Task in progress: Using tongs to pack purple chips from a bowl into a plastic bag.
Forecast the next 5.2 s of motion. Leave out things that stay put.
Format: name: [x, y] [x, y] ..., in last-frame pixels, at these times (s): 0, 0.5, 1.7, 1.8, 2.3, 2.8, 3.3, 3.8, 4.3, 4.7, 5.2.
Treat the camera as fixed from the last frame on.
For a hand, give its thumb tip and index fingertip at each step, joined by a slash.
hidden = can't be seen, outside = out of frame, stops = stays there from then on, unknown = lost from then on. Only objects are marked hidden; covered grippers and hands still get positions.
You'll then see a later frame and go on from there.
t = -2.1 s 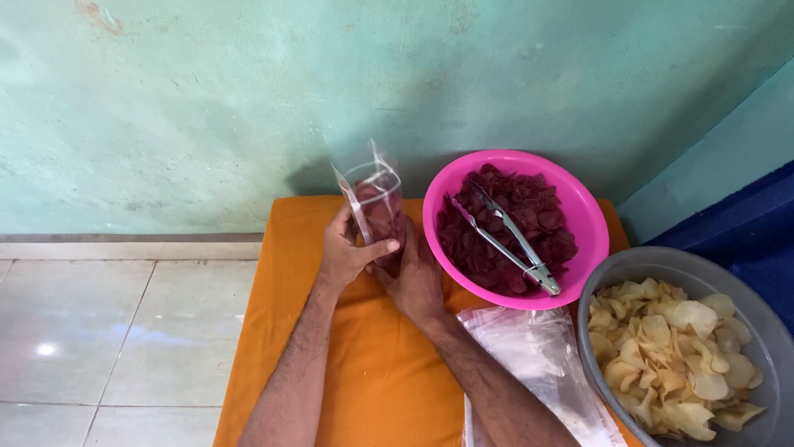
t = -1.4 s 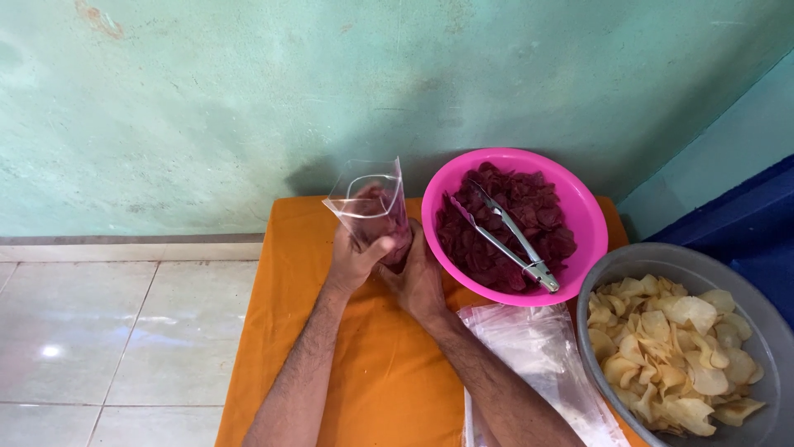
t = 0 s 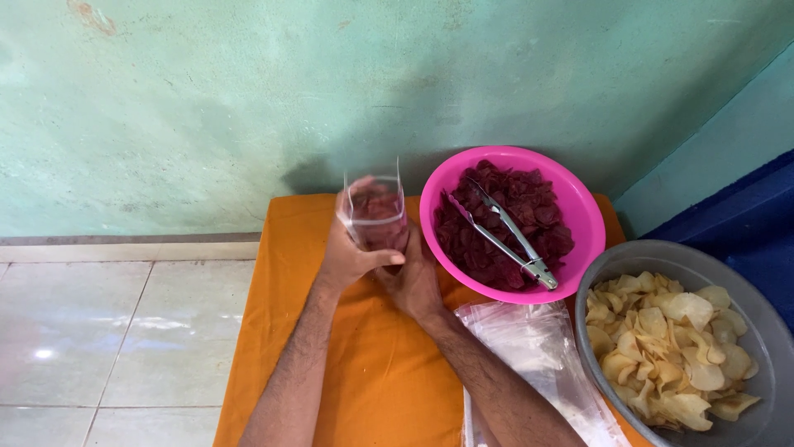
clear plastic bag of purple chips: [376, 216] [368, 211] [369, 210] [383, 218] [410, 215] [415, 205] stops
metal tongs: [502, 238] [502, 238] [502, 238] [502, 238] [527, 194] [542, 178] [548, 174] [549, 181] [548, 187] [542, 187] [547, 194]
left hand: [407, 262]/[371, 180] [406, 242]/[382, 202] [391, 232]/[347, 192] [411, 253]/[346, 190] [427, 262]/[390, 196] [404, 232]/[386, 182] [397, 230]/[382, 190] stops
right hand: [370, 269]/[395, 228] [368, 268]/[394, 220] [388, 285]/[397, 271] [422, 252]/[440, 248] [550, 225]/[549, 193] [564, 198]/[565, 182] [570, 182]/[571, 172] [567, 190]/[574, 183] [571, 202]/[561, 188] [559, 205]/[555, 188] [569, 209]/[562, 181]

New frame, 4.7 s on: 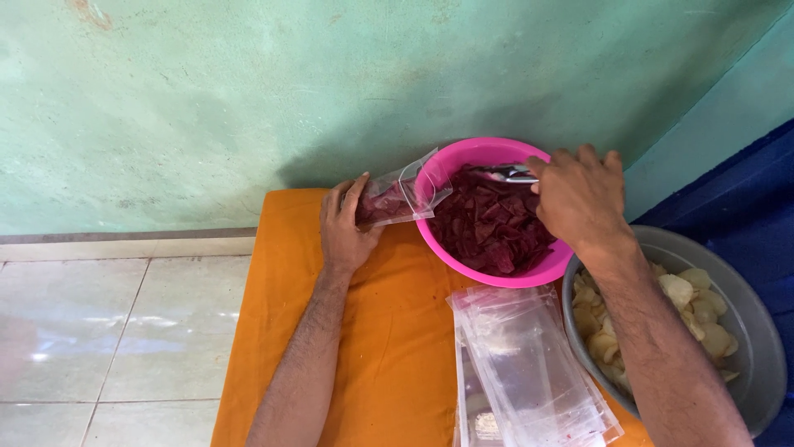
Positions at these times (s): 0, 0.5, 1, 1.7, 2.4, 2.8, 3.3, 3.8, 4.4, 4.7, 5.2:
clear plastic bag of purple chips: [398, 196] [399, 196] [398, 195] [398, 198] [400, 197] [400, 196] [400, 198] [400, 198] [400, 200] [380, 186] [392, 198]
metal tongs: [526, 175] [530, 181] [532, 163] [484, 178] [526, 194] [521, 190] [492, 199] [487, 192] [487, 181] [527, 159] [525, 195]
left hand: [386, 216]/[367, 175] [384, 219]/[366, 177] [381, 220]/[364, 175] [376, 225]/[367, 177] [375, 222]/[365, 176] [370, 215]/[364, 174] [365, 217]/[363, 176] [376, 206]/[364, 177] [381, 215]/[370, 177] [371, 214]/[351, 172] [405, 235]/[373, 192]
right hand: [542, 192]/[539, 176] [551, 196]/[544, 169] [562, 191]/[554, 148] [516, 187]/[488, 155] [581, 192]/[544, 170] [554, 210]/[549, 171] [525, 220]/[512, 178] [512, 202]/[505, 182] [500, 179]/[473, 168] [554, 186]/[539, 133] [535, 214]/[540, 188]

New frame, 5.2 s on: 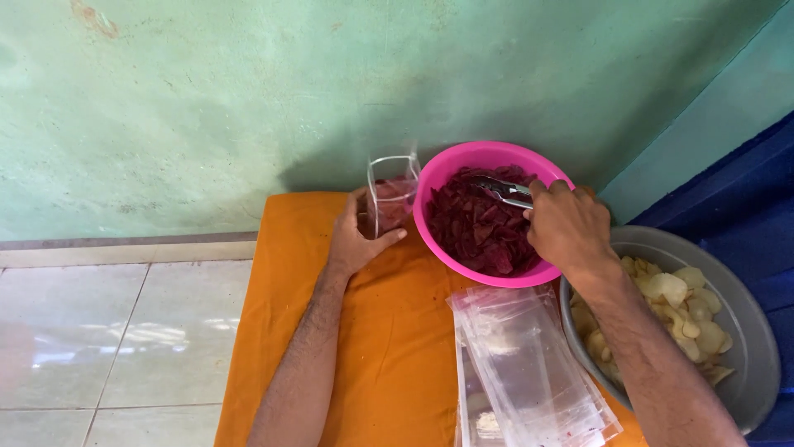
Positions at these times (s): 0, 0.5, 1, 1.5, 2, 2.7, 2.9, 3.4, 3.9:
clear plastic bag of purple chips: [391, 200] [380, 195] [379, 190] [393, 190] [395, 193] [375, 189] [374, 190] [359, 187] [346, 207]
metal tongs: [522, 195] [521, 190] [517, 194] [512, 178] [468, 194] [493, 215] [490, 215] [501, 226] [501, 226]
left hand: [404, 236]/[373, 193] [406, 235]/[377, 192] [400, 228]/[369, 185] [385, 221]/[366, 180] [385, 220]/[370, 181] [398, 226]/[377, 189] [388, 216]/[376, 191] [370, 210]/[364, 184] [336, 202]/[338, 180]
right hand: [532, 214]/[537, 188] [541, 208]/[540, 185] [538, 209]/[530, 193] [551, 199]/[539, 162] [485, 210]/[482, 186] [496, 245]/[511, 210] [490, 240]/[505, 197] [356, 246]/[399, 189] [342, 264]/[359, 227]

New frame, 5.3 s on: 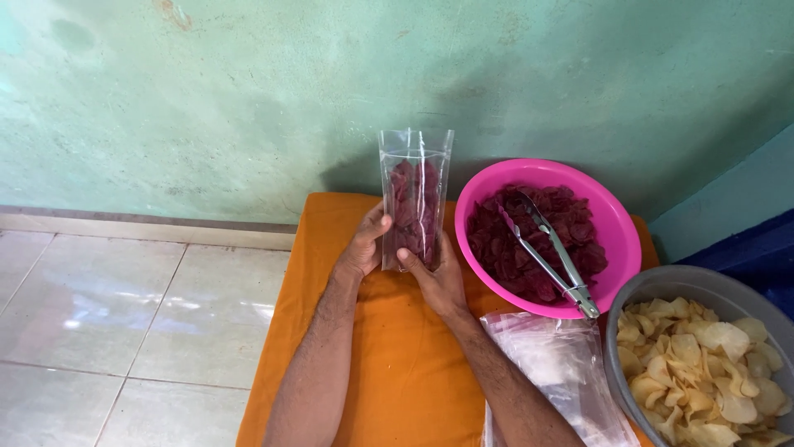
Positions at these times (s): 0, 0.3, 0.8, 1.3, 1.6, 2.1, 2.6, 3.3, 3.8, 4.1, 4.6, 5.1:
clear plastic bag of purple chips: [414, 204] [420, 196] [401, 208] [398, 213] [402, 216] [408, 216] [399, 210] [406, 210] [417, 208] [415, 210] [394, 214] [400, 217]
left hand: [391, 216]/[405, 194] [398, 224]/[409, 200] [402, 229]/[404, 204] [394, 219]/[395, 195] [415, 225]/[404, 194] [383, 200]/[398, 196] [415, 220]/[403, 187] [423, 224]/[411, 187] [419, 240]/[406, 184] [420, 232]/[408, 196] [383, 190]/[395, 194] [409, 208]/[405, 194]
right hand: [395, 253]/[417, 222] [402, 240]/[435, 204] [390, 252]/[416, 224] [385, 267]/[413, 236] [381, 268]/[411, 236] [382, 265]/[410, 233] [383, 259]/[411, 229] [385, 255]/[412, 231] [390, 252]/[418, 238] [386, 255]/[417, 230] [378, 266]/[399, 240] [378, 269]/[401, 242]

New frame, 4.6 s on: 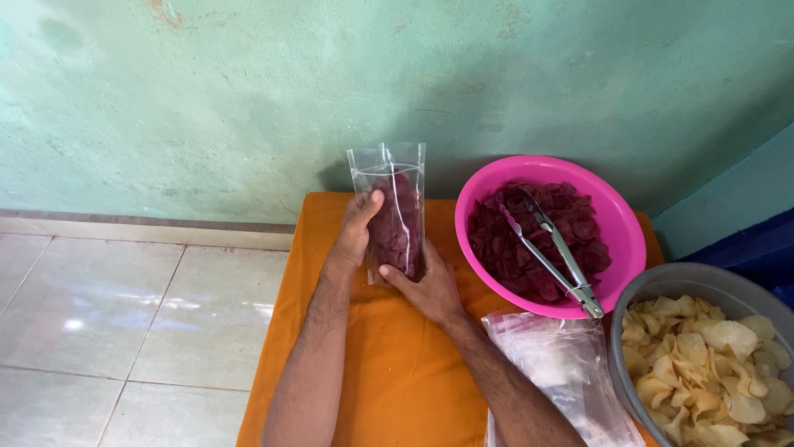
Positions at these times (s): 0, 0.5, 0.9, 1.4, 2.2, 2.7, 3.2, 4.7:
clear plastic bag of purple chips: [392, 216] [398, 219] [400, 219] [405, 218] [406, 217] [408, 219] [407, 222] [415, 214]
left hand: [381, 191]/[393, 195] [407, 210]/[403, 195] [411, 220]/[406, 196] [407, 211]/[410, 197] [422, 238]/[411, 194] [425, 239]/[418, 205] [425, 235]/[418, 209] [420, 235]/[402, 178]
right hand: [377, 269]/[398, 242] [377, 272]/[399, 244] [378, 271]/[402, 242] [380, 268]/[406, 239] [381, 265]/[411, 244] [381, 270]/[413, 241] [380, 270]/[413, 240] [399, 255]/[429, 230]

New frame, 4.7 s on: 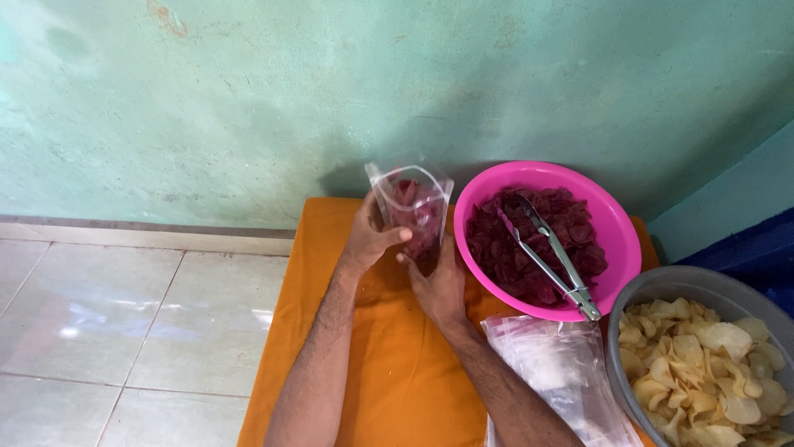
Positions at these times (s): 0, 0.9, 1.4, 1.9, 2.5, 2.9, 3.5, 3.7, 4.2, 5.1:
clear plastic bag of purple chips: [414, 216] [433, 209] [401, 220] [406, 221] [409, 221] [413, 218] [414, 219] [414, 215] [412, 216] [405, 218]
left hand: [420, 236]/[401, 180] [427, 243]/[421, 195] [415, 226]/[412, 189] [397, 233]/[410, 187] [430, 262]/[419, 184] [431, 237]/[431, 194] [433, 255]/[427, 211] [418, 235]/[422, 203] [430, 240]/[421, 197] [414, 230]/[409, 198]
right hand: [398, 257]/[428, 232] [400, 265]/[439, 220] [389, 271]/[424, 231] [392, 272]/[422, 233] [390, 270]/[429, 226] [387, 270]/[426, 228] [384, 273]/[416, 247] [387, 266]/[422, 231] [393, 258]/[428, 223] [392, 265]/[429, 218]

